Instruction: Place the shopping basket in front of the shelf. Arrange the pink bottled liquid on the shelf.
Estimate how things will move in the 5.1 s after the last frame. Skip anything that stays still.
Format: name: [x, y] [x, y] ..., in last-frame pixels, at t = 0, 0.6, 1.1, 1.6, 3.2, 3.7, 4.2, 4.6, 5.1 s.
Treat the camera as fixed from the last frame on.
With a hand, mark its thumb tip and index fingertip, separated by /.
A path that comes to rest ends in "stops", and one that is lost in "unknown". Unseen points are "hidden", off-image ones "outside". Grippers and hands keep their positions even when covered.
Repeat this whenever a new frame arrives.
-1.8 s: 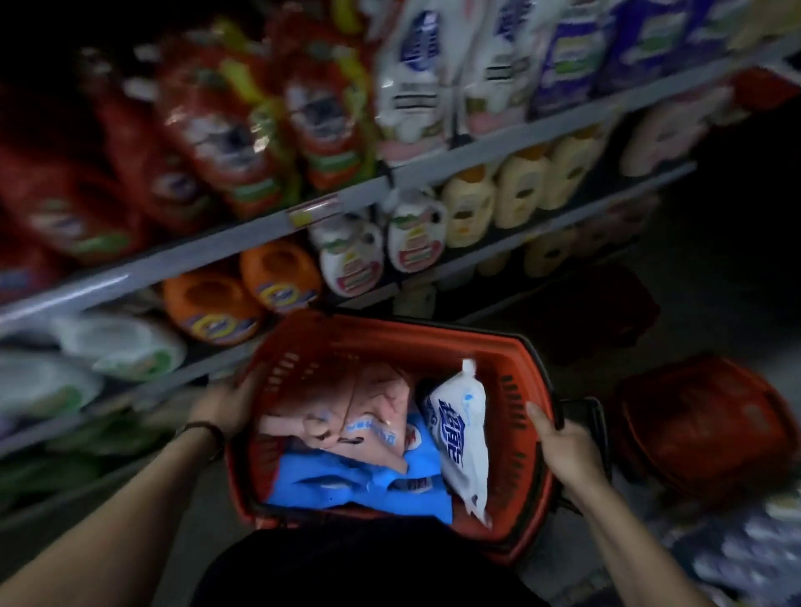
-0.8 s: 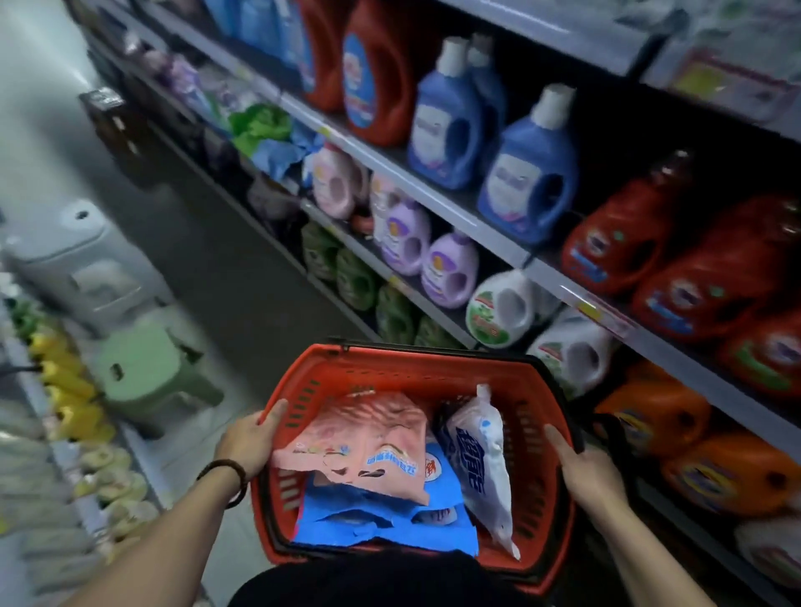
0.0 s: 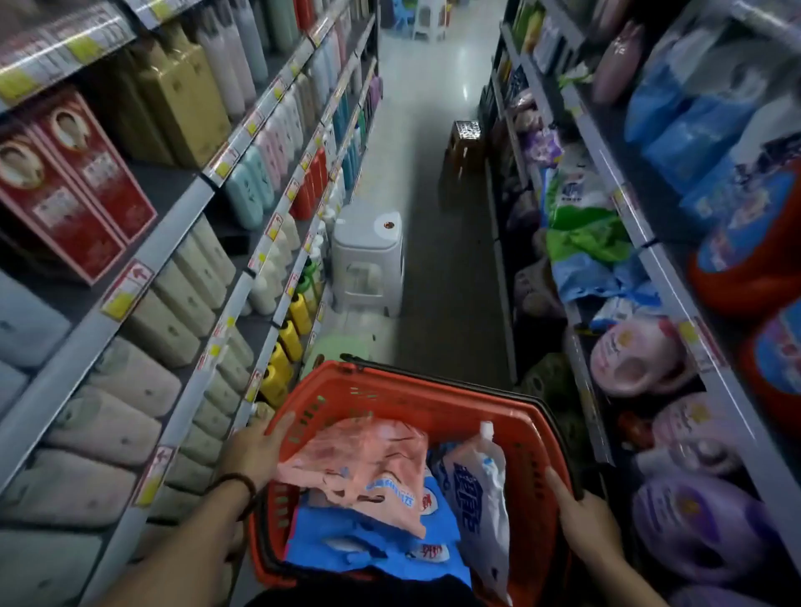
red shopping basket: [411, 486] [437, 226] [482, 136] [493, 73] hidden hidden [461, 147] [461, 147] hidden
left hand: [292, 409]/[282, 443] [352, 251]/[347, 281] [393, 167]/[388, 191] [437, 119]/[428, 132] unknown
right hand: [547, 467]/[550, 492] [532, 286]/[535, 303] [542, 188]/[540, 217] [549, 163]/[552, 197] unknown

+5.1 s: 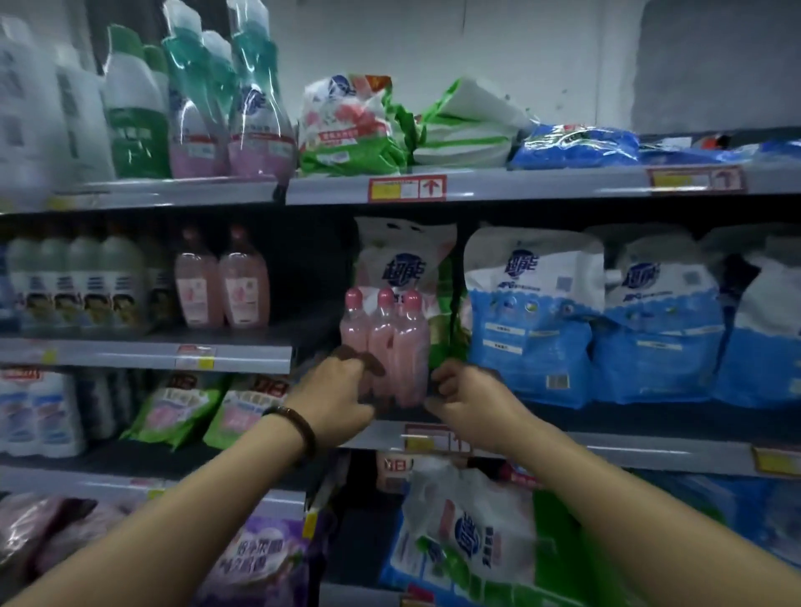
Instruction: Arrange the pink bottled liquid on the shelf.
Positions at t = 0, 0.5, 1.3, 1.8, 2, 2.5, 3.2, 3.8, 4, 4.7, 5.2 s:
pink liquid bottle: [354, 340] [356, 353] [348, 352] [348, 354] [341, 329] [279, 281] [204, 296] [214, 295] [215, 294] [197, 282] [192, 291]
pink liquid bottle: [383, 347] [381, 351] [380, 347] [380, 346] [375, 330] [319, 277] [241, 287] [242, 285] [246, 286] [230, 286] [230, 286]
left hand: [379, 406]/[381, 375] [362, 307]/[360, 287] [338, 305]/[336, 297] [335, 304]/[337, 293] [324, 272]/[329, 265] [259, 235]/[264, 210] [165, 243]/[166, 224] [193, 290]/[170, 255] [186, 289]/[177, 256] [206, 308]/[183, 279] [415, 355]/[386, 337]
right hand: [428, 403]/[432, 388] [381, 295]/[387, 289] [378, 304]/[372, 294] [372, 307]/[375, 296] [372, 299]/[362, 286] [344, 255]/[322, 246] [247, 249]/[234, 225] [239, 290]/[250, 255] [251, 307]/[259, 269] [258, 316]/[270, 293] [410, 336]/[411, 321]

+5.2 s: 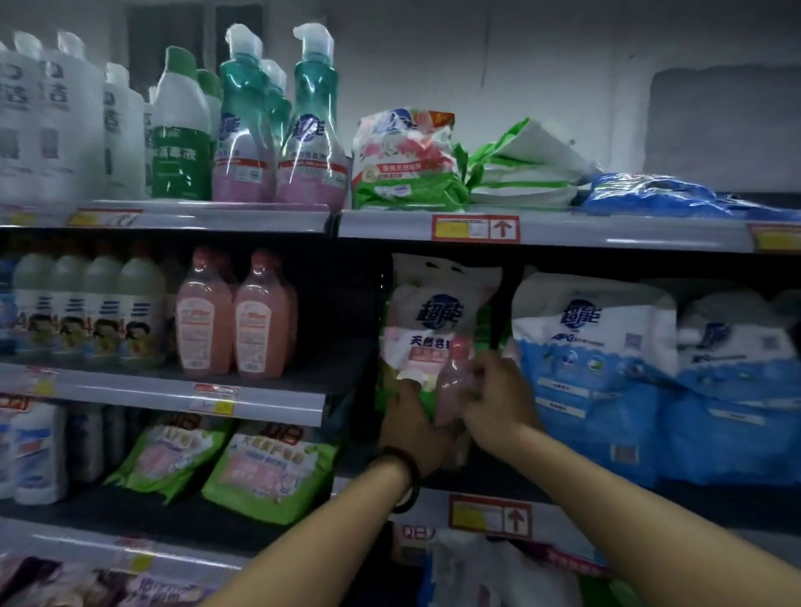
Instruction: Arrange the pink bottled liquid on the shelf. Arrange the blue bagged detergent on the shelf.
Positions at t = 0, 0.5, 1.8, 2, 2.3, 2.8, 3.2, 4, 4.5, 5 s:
pink liquid bottle: [456, 398] [450, 390] [312, 322] stops
blue and white detergent pouch: [593, 375] [593, 375] [593, 375] [593, 375] [593, 375] [566, 376] [566, 377] [718, 402] outside outside
left hand: [469, 413]/[432, 388] [456, 401]/[450, 374] [320, 415]/[323, 391] [323, 418]/[324, 396] [415, 430]/[404, 421] [570, 417]/[517, 354] [580, 426]/[547, 374] [794, 466]/[711, 400] outside outside
right hand: [461, 389]/[462, 371] [454, 415]/[452, 391] [309, 348]/[328, 336] [357, 366]/[375, 350] [501, 385]/[514, 377] [629, 406]/[648, 389] [609, 415]/[640, 389] [784, 412]/outside outside outside

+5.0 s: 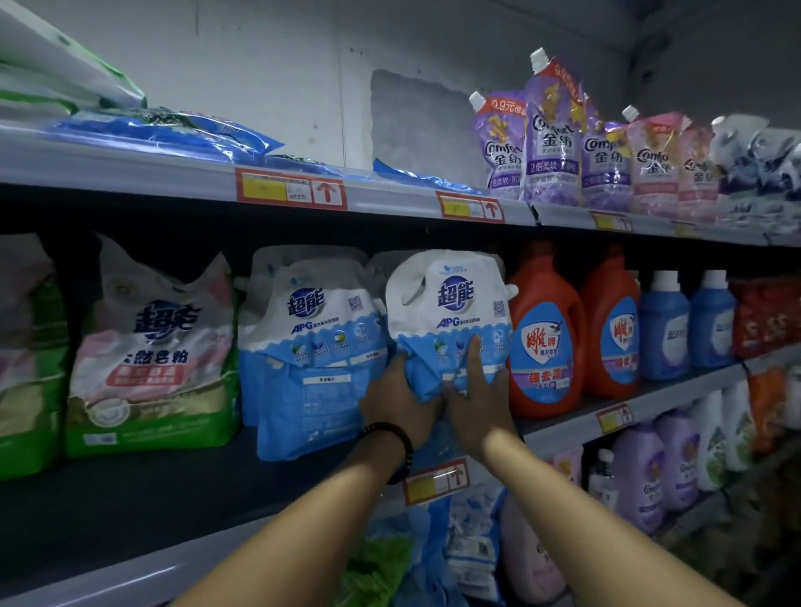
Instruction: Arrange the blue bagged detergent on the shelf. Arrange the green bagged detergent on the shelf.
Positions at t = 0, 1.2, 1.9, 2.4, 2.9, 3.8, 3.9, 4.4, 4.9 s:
green and blue detergent bag: [376, 569] [376, 569] [345, 585] [348, 590] outside outside outside hidden hidden
left hand: [450, 387]/[417, 360] outside outside outside outside unknown
right hand: [448, 379]/[479, 330] outside outside [336, 567]/[357, 580] outside/[351, 601] unknown

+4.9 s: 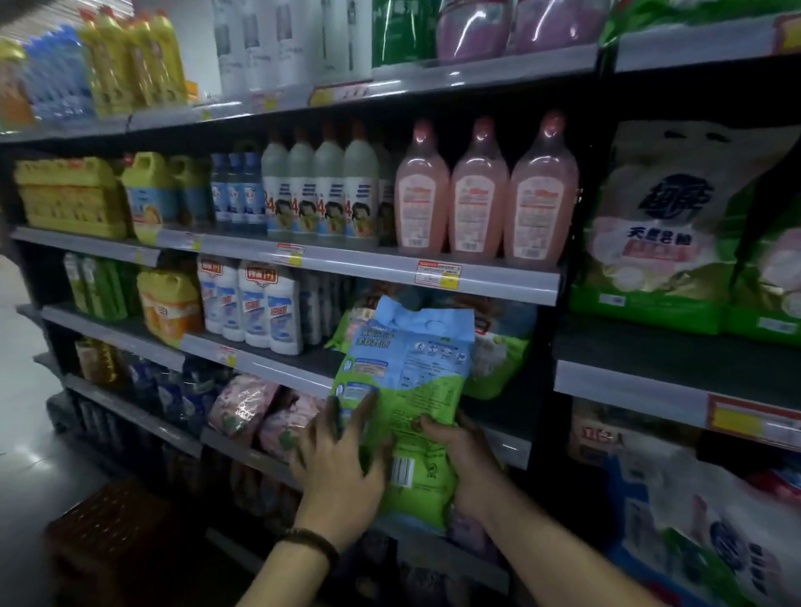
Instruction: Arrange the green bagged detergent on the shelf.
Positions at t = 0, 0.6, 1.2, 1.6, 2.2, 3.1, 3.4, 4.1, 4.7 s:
green and blue detergent bag: [400, 407] [358, 329] [362, 334] stops
green and blue detergent bag: outside outside outside outside outside outside outside outside [512, 556]
left hand: [389, 438]/[373, 391] [386, 349]/[364, 322] [401, 378]/[389, 358] [517, 462]/[508, 440] outside outside outside outside [502, 532]/[472, 500]
right hand: [417, 425]/[414, 411] [377, 313]/[382, 313] [407, 354]/[415, 357] [503, 431]/[501, 434] outside outside outside outside [557, 588]/[560, 551]

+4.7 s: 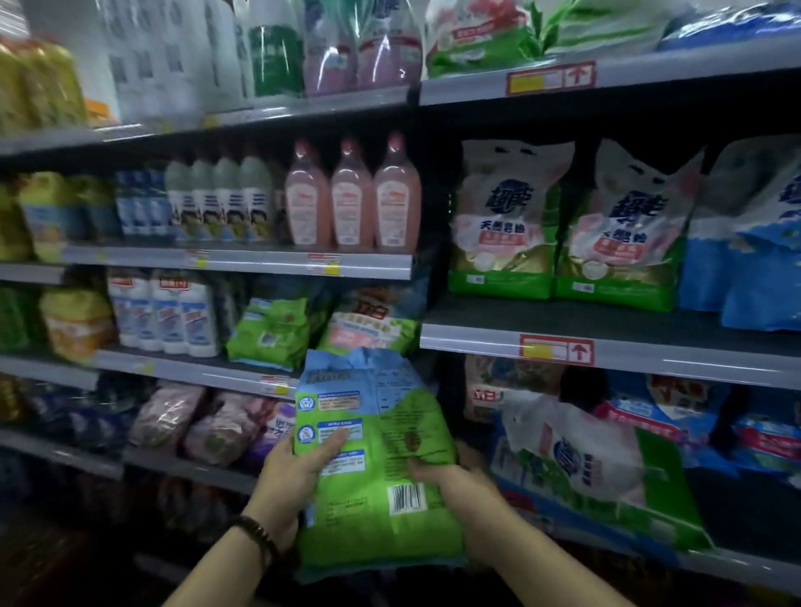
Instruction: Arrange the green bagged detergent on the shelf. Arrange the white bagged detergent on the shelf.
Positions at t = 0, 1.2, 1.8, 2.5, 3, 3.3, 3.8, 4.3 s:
green and blue detergent bag: [373, 463] [358, 334] stops
white and green detergent bag: [595, 466] [595, 466] [595, 466] [570, 467] [566, 461] [606, 465] [640, 526] [614, 524]
left hand: [356, 439]/[345, 430] [361, 365]/[349, 334] [460, 421]/[460, 408] [577, 528]/[566, 473] [595, 544]/[570, 459] [645, 447]/[628, 490] [654, 498]/[647, 508] [611, 481]/[622, 485]
right hand: [403, 477]/[411, 456] [373, 347]/[396, 337] [459, 468]/[460, 450] [626, 524]/[632, 459] [629, 485]/[644, 489] [683, 456]/[674, 452] [703, 564]/[718, 570] outside/[746, 578]

